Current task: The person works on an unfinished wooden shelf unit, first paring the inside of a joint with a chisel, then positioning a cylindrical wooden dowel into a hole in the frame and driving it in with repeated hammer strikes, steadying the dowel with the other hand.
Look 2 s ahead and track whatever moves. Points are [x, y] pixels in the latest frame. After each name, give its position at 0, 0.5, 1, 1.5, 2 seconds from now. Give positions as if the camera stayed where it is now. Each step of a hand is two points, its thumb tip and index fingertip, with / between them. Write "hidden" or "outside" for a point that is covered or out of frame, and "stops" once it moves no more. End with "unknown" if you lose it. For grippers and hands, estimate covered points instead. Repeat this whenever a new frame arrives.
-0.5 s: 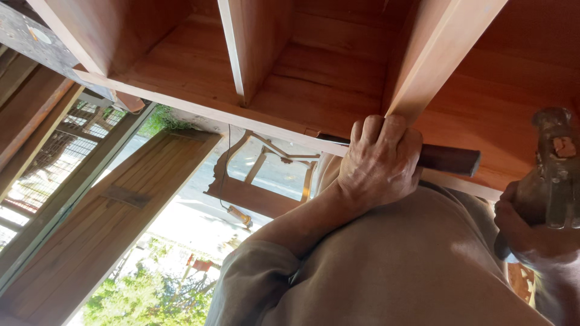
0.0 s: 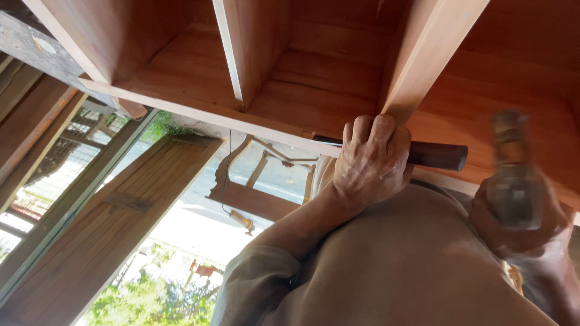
dark-handled chisel: [417, 153] [415, 156] [413, 158] [420, 166] [413, 157]
claw hammer: [513, 170] [491, 164] [470, 169] [525, 165] [470, 174]
right hand: [478, 195]/[493, 170] [469, 193]/[488, 160] [458, 204]/[487, 157] [492, 191]/[492, 195] [457, 204]/[480, 162]

